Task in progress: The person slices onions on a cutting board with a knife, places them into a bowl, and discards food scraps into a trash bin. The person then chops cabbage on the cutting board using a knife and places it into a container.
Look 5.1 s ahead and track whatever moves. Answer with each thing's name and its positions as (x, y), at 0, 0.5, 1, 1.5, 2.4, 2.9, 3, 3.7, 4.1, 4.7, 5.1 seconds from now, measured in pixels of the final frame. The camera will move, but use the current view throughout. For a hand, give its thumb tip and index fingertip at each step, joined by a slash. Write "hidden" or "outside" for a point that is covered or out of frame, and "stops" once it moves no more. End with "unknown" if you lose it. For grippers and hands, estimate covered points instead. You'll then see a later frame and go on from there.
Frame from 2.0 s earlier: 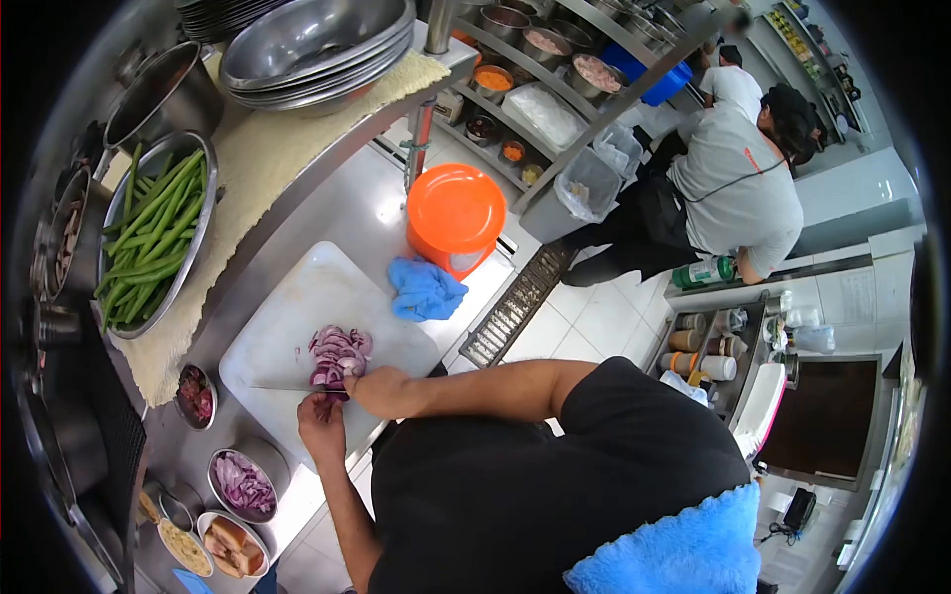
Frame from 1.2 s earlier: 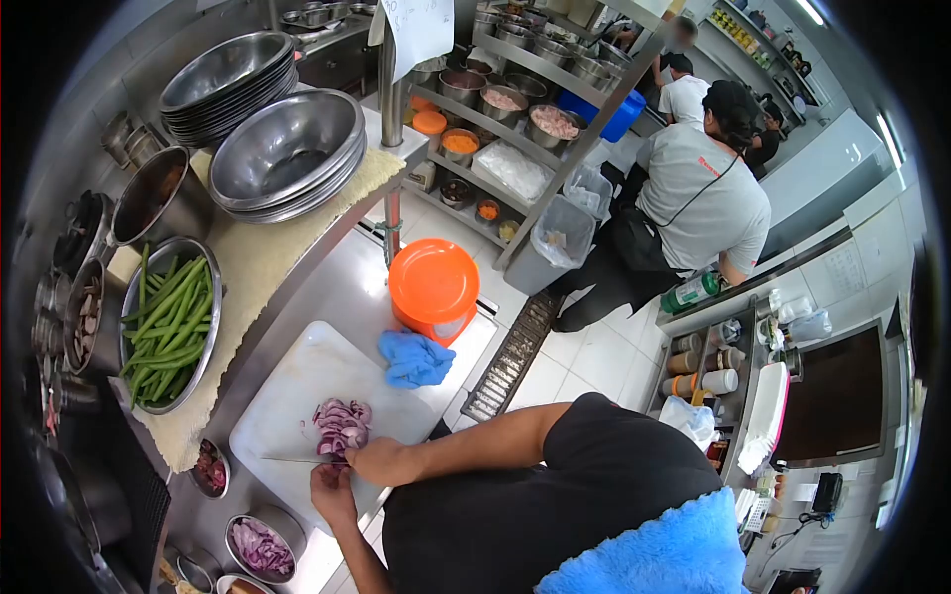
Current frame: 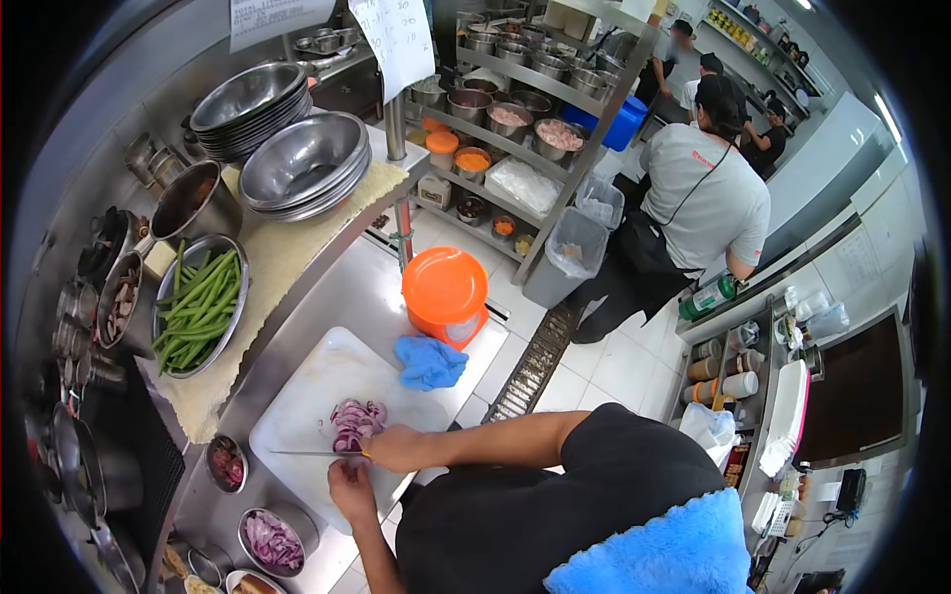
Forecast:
yellow-handled knife: (330, 453) (366, 480) (363, 474) (353, 447) stops
red onion piece: (351, 462) (343, 440) (340, 440) (326, 449) (327, 436) (358, 475) stops
left hand: (359, 469)/(345, 463) (355, 442)/(334, 439) (352, 438)/(332, 438) (339, 448)/(319, 437) (338, 432)/(326, 425) (366, 475)/(347, 469) (366, 475)/(346, 468) (367, 475)/(347, 466) (367, 475)/(347, 466) (377, 473)/(344, 466) (367, 473)/(348, 464)
right hand: (378, 461)/(373, 450) (398, 482)/(389, 465) (399, 482)/(388, 464) (391, 455)/(388, 439) stops

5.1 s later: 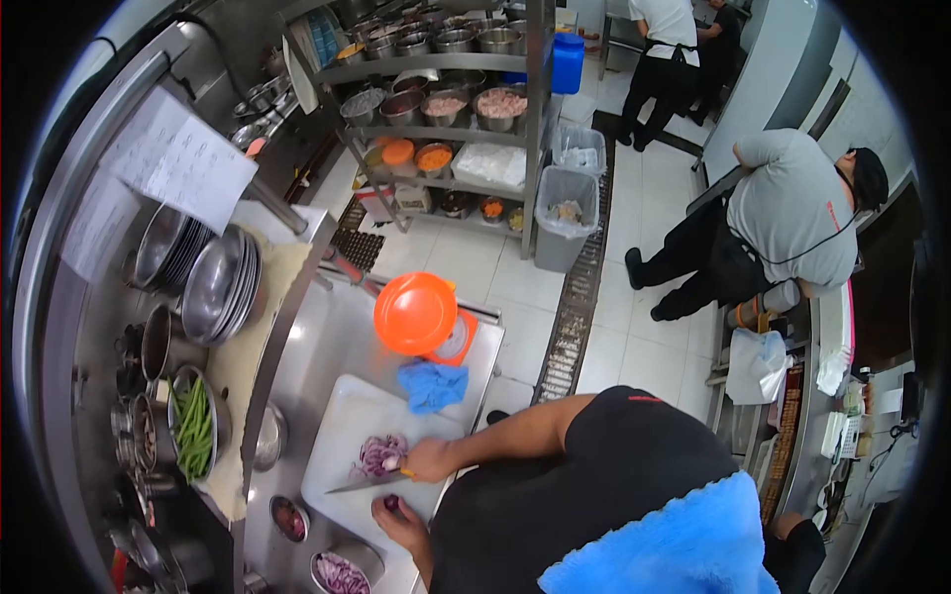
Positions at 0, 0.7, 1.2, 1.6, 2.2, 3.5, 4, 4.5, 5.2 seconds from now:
yellow-handled knife: (379, 480) (367, 497) (362, 502) (354, 498) (359, 498) stops
left hand: (401, 501)/(382, 497) (378, 515)/(362, 509) (380, 508)/(369, 502) (380, 507)/(367, 502) (382, 508)/(368, 503) (385, 507)/(372, 503) (383, 506)/(370, 502) (388, 509)/(375, 503) (392, 496)/(371, 492)
right hand: (418, 483)/(411, 468) (405, 499)/(399, 483) (402, 506)/(396, 490) (393, 501)/(390, 487) (401, 506)/(398, 491) (406, 506)/(399, 494) (402, 506)/(396, 495) (401, 505)/(399, 493) (411, 501)/(405, 488)

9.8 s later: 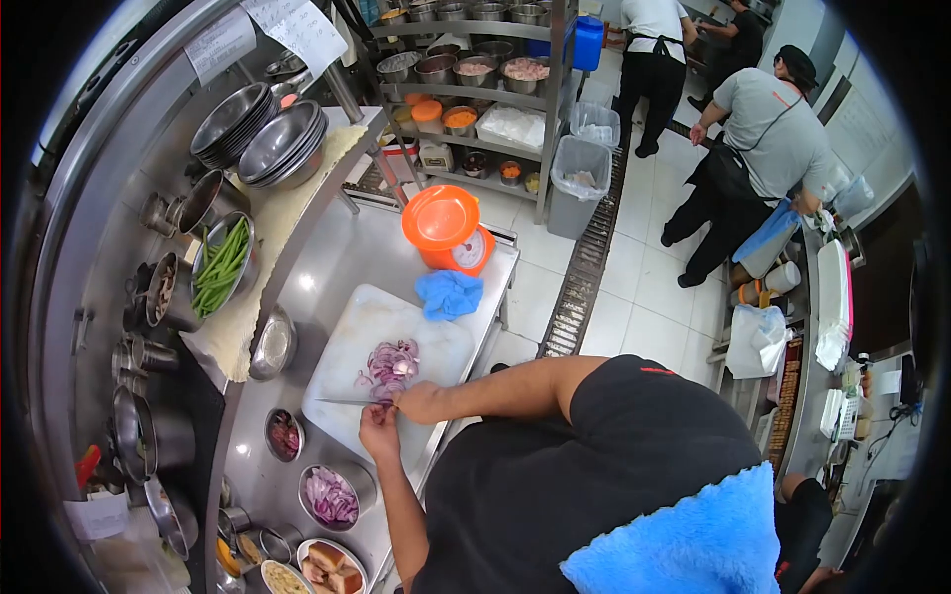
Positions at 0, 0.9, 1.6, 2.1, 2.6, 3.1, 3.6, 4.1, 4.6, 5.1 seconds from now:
yellow-handled knife: (366, 401) (362, 399) (361, 399) (361, 398) (362, 398) (361, 398) (367, 396) (383, 362) (457, 363) (439, 392)
left hand: (392, 408)/(382, 409) (393, 407)/(381, 406) (394, 408)/(382, 405) (394, 408)/(382, 406) (394, 408)/(382, 406) (394, 408)/(383, 407) (390, 412)/(377, 408) (391, 415)/(380, 407) (409, 368)/(368, 358) (392, 364)/(376, 360)
right hand: (413, 412)/(406, 400) (407, 412)/(408, 399) (407, 411)/(409, 401) (407, 413)/(408, 400) (405, 413)/(407, 400) (405, 414)/(409, 400) (407, 408)/(407, 391) (419, 380)/(428, 363) (473, 383)/(486, 382) (448, 407)/(459, 405)

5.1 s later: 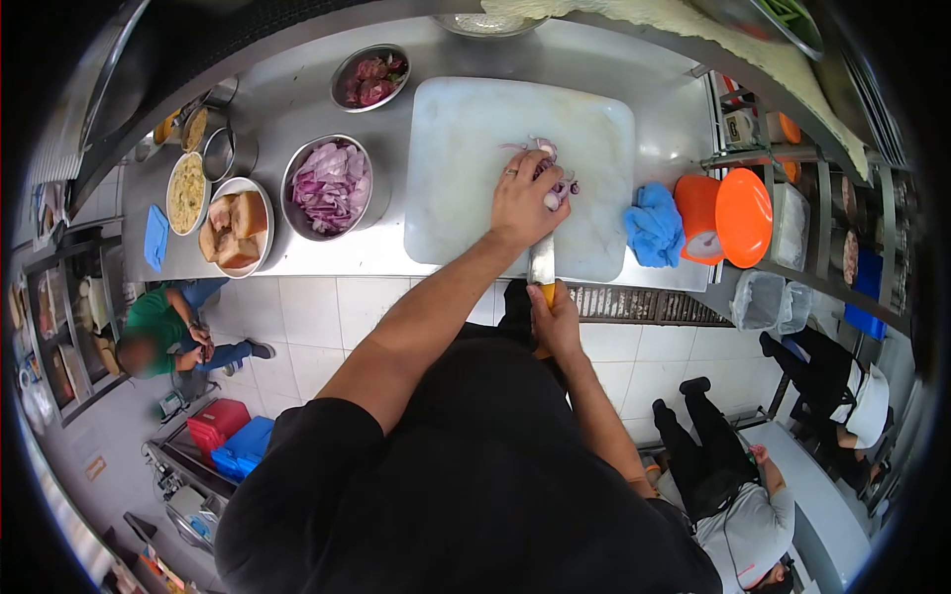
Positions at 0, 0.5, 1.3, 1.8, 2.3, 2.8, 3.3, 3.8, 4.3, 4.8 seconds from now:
yellow-handled knife: (542, 267) (537, 269) (360, 256) (443, 271) (466, 251) (395, 227) (470, 254) (561, 201) (554, 225) (548, 244)
pile of sliced red onion: (544, 178) (540, 175) (314, 179) (333, 168) (337, 173) (334, 185) stops
small red onion scraps: hidden hidden (539, 169) (539, 169) (539, 169) (539, 169) (539, 169) (529, 178) (519, 199) (526, 215)
left hand: (560, 197)/(559, 176) (558, 191)/(551, 171) (322, 174)/(301, 164) (350, 168)/(325, 146) (359, 184)/(321, 152) (341, 181)/(292, 156) (331, 167)/(301, 145) (484, 199)/(467, 161) (546, 201)/(518, 136) (556, 233)/(553, 169)
right hand: (530, 287)/(536, 296) (529, 292)/(534, 301) (361, 281)/(387, 287) (457, 309)/(479, 316) (477, 293)/(496, 304) (409, 257)/(431, 267) (500, 295)/(518, 300) (572, 263)/(577, 249) (562, 277)/(584, 263) (557, 288)/(579, 278)

